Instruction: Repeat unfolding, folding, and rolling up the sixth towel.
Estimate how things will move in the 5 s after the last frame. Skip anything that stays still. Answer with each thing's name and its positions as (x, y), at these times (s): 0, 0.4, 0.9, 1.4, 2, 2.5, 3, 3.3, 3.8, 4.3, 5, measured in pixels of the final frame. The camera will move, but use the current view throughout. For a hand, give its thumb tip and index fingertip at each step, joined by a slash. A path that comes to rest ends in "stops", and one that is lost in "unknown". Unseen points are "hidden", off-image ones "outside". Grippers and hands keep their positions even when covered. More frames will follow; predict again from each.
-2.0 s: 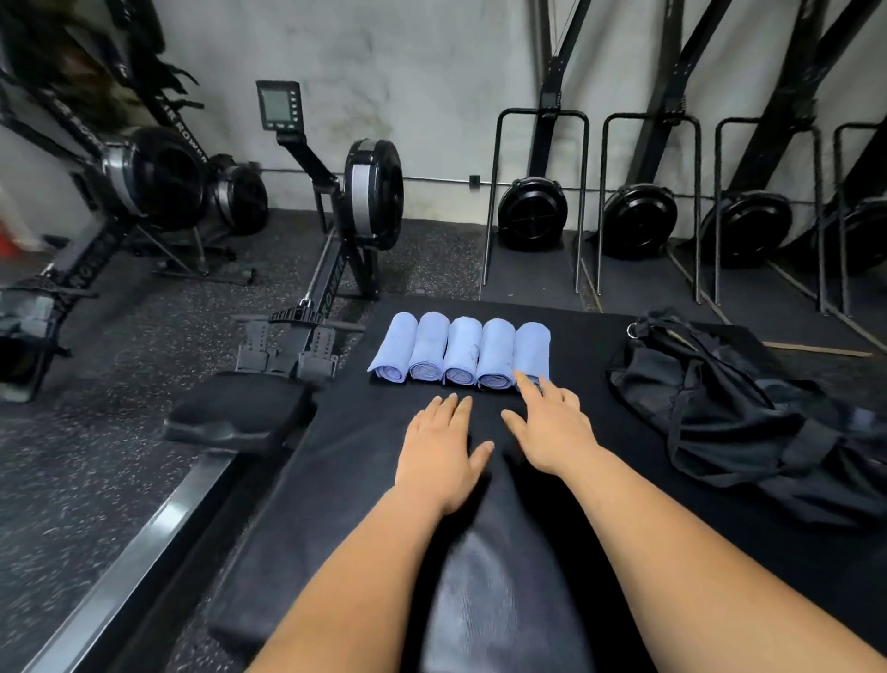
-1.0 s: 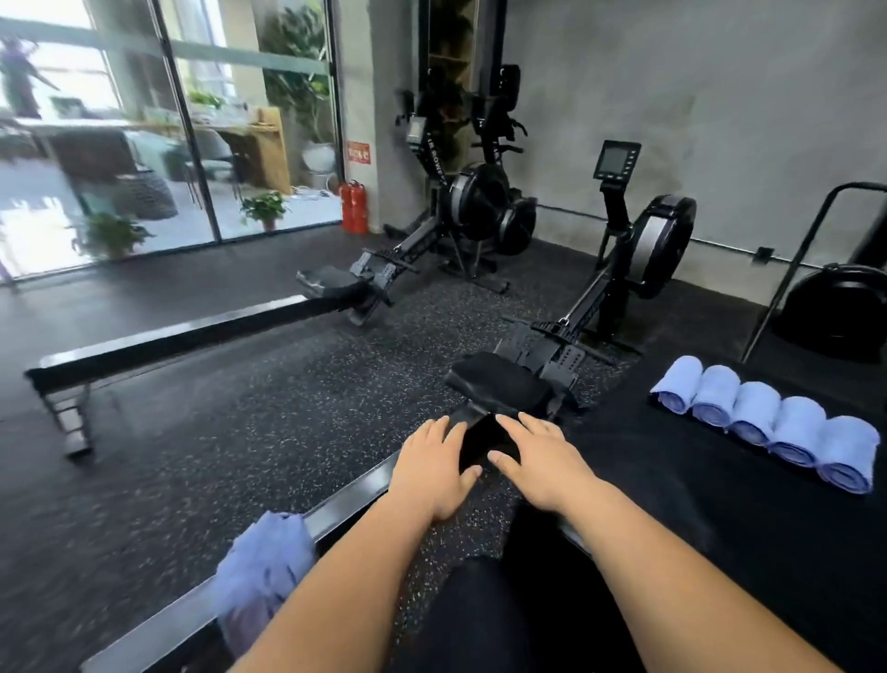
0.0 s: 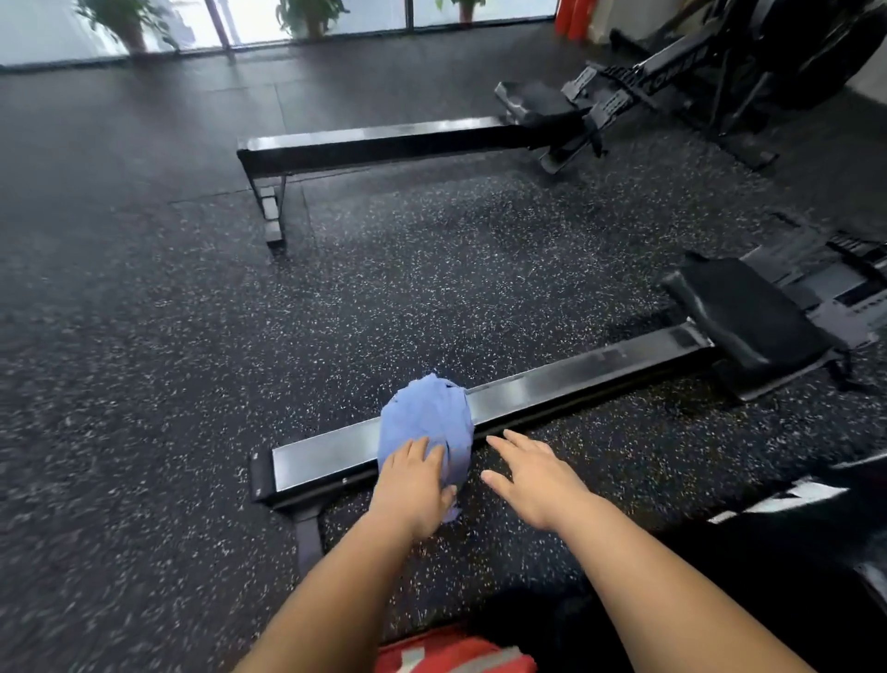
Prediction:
light blue towel: (427, 427) (427, 427) (425, 428) (439, 433) (487, 410) (763, 437) outside hidden outside outside outside
left hand: (455, 482)/(440, 440) (414, 472)/(413, 434) (397, 459)/(400, 431) (417, 427)/(403, 393) (503, 337)/(529, 335) (878, 350)/(878, 344) outside unknown
right hand: (484, 470)/(491, 432) (436, 472)/(432, 439) (435, 467)/(435, 448) (463, 384)/(454, 377) (590, 318)/(581, 311) outside unknown

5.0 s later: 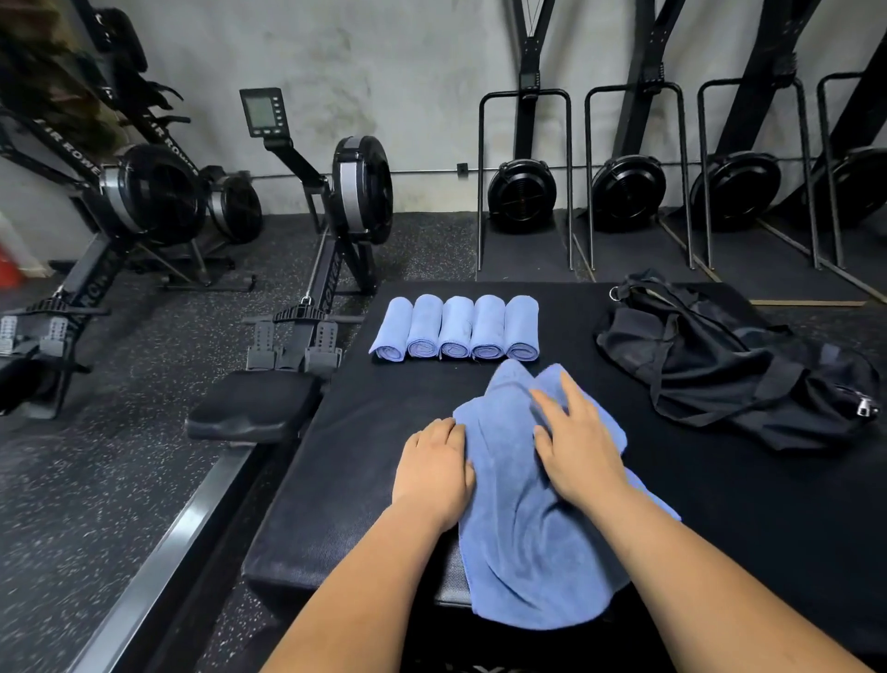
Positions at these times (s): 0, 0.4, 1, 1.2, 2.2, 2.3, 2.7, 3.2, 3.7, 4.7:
light blue towel: (527, 500) (536, 506) (539, 509) (540, 503) (533, 493) (535, 494) (538, 489) (545, 491) (550, 486) (543, 475)
left hand: (468, 456)/(464, 427) (477, 445)/(468, 442) (485, 441)/(487, 418) (476, 414)/(481, 385) (506, 433)/(479, 401) (505, 434)/(486, 421) (517, 468)/(502, 440) (540, 580)/(544, 544) (540, 565)/(520, 517) (515, 503)/(511, 509)
right hand: (538, 430)/(537, 393) (570, 446)/(577, 446) (561, 437)/(571, 412) (562, 436)/(574, 410) (560, 428)/(569, 415) (567, 429)/(572, 433) (578, 467)/(573, 440) (582, 566)/(594, 536) (587, 494)/(598, 488) (599, 498)/(609, 500)

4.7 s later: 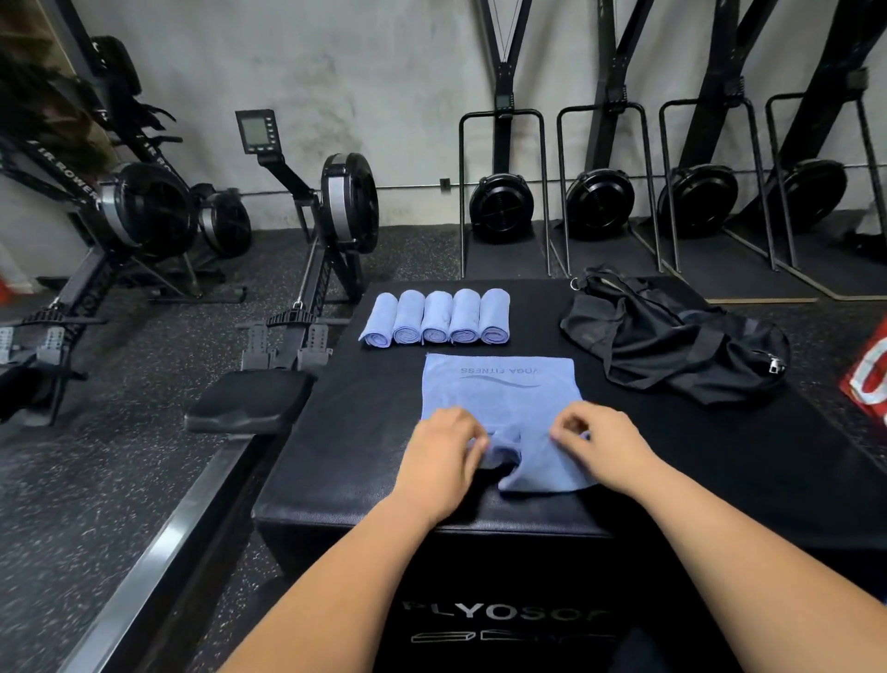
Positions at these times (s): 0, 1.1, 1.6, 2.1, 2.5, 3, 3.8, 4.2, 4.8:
light blue towel: (506, 420) (502, 420) (501, 417) (501, 418) (503, 445) (510, 461) (503, 455) stops
left hand: (482, 442)/(480, 448) (451, 436)/(446, 424) (440, 411)/(437, 418) (449, 426)/(448, 418) (454, 466)/(450, 455) (425, 411)/(423, 416) (422, 381)/(423, 386) (422, 384)/(425, 380) (424, 379)/(424, 375)
right hand: (553, 439)/(560, 439) (534, 471)/(536, 441) (538, 462)/(548, 446) (551, 411)/(555, 416) (557, 468)/(557, 461) (597, 414)/(596, 411) (572, 380)/(571, 382) (574, 384)/(576, 379) (569, 380)/(571, 370)

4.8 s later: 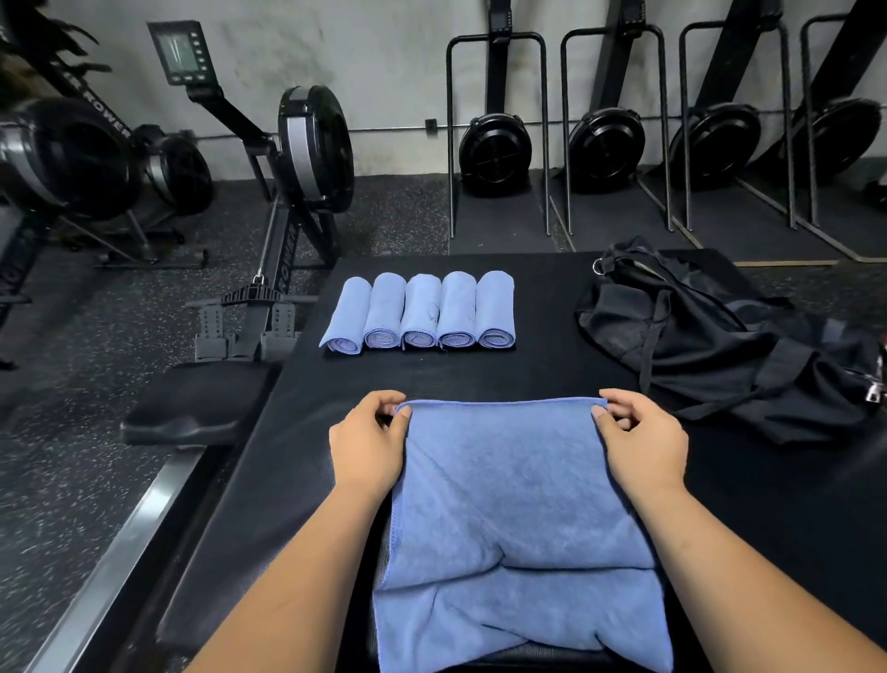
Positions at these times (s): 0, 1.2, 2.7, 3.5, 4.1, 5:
light blue towel: (513, 522) (522, 357) (538, 620) (507, 509) (500, 503) (509, 515)
left hand: (403, 410)/(404, 404) (308, 255)/(309, 257) (265, 318)/(278, 344) (447, 440)/(419, 403) (463, 442)/(433, 401) (480, 561)/(444, 481)
right hand: (600, 411)/(602, 397) (773, 235)/(776, 231) (803, 326)/(773, 324) (549, 426)/(572, 391) (528, 447)/(536, 410) (521, 532)/(528, 466)

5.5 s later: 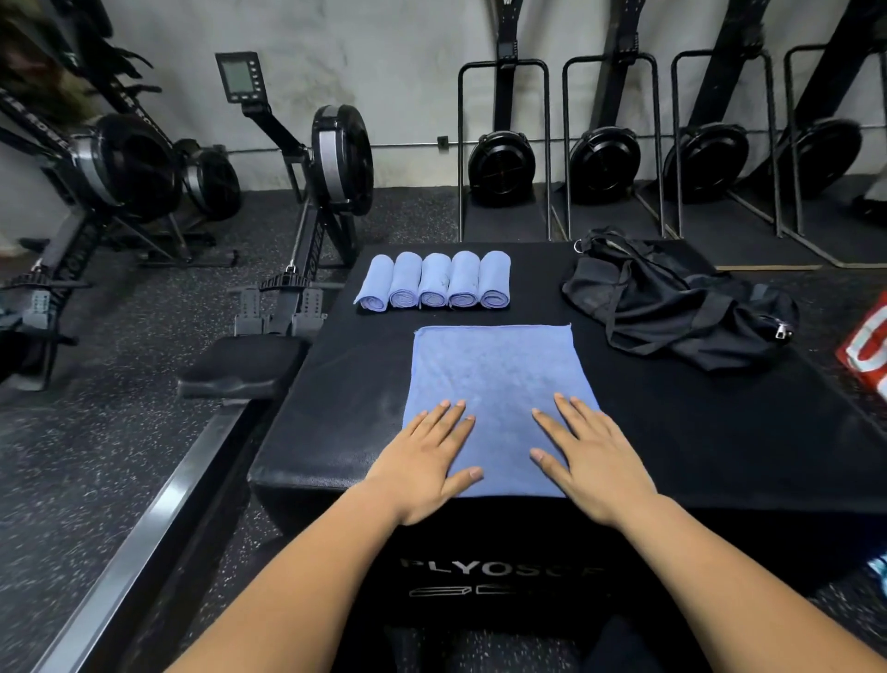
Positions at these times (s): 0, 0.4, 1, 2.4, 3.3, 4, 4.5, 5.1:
light blue towel: (500, 405) (503, 410) (502, 399) (500, 409) (502, 397) (498, 390) (500, 390) (492, 387)
left hand: (477, 469)/(469, 413) (477, 506)/(479, 437) (455, 461)/(449, 458) (408, 429)/(404, 439) (407, 357)/(406, 369) (415, 366)/(423, 358) (420, 374)/(417, 360) (488, 387)/(466, 352)
right hand: (538, 450)/(539, 407) (546, 510)/(548, 461) (555, 465)/(565, 472) (596, 431)/(601, 437) (586, 355)/(590, 358) (574, 359)/(571, 351) (576, 358)/(563, 349) (511, 381)/(514, 351)

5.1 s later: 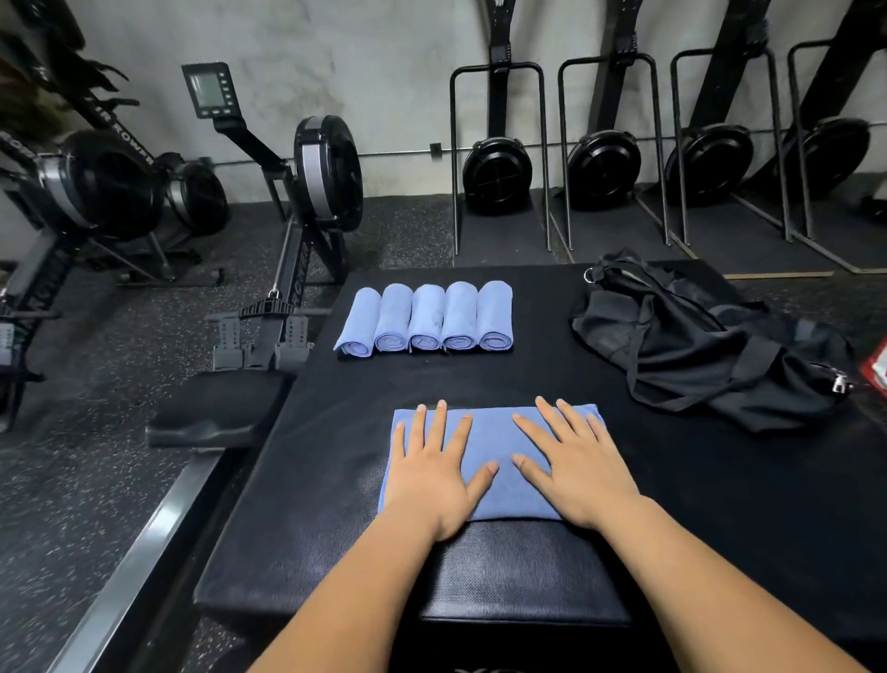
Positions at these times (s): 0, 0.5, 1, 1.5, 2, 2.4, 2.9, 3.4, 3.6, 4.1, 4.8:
light blue towel: (496, 461) (502, 490) (511, 473) (512, 469) (497, 466) (500, 472) (504, 475) (504, 472) stops
left hand: (491, 464)/(464, 413) (487, 501)/(456, 439) (459, 493)/(443, 457) (452, 484)/(443, 446) (479, 520)/(472, 461) (479, 544)/(477, 481) (477, 563)/(484, 514) (464, 570)/(469, 535) (463, 544)/(459, 530) (447, 518)/(427, 543) (445, 530)/(446, 526)
right hand: (520, 456)/(521, 412) (522, 491)/(528, 439) (490, 491)/(504, 451) (478, 472)/(499, 436) (492, 484)/(501, 437) (532, 541)/(531, 476) (529, 574)/(538, 546) (541, 549)/(555, 541) (531, 565)/(549, 543) (568, 526)/(575, 533) (571, 535)/(566, 526)

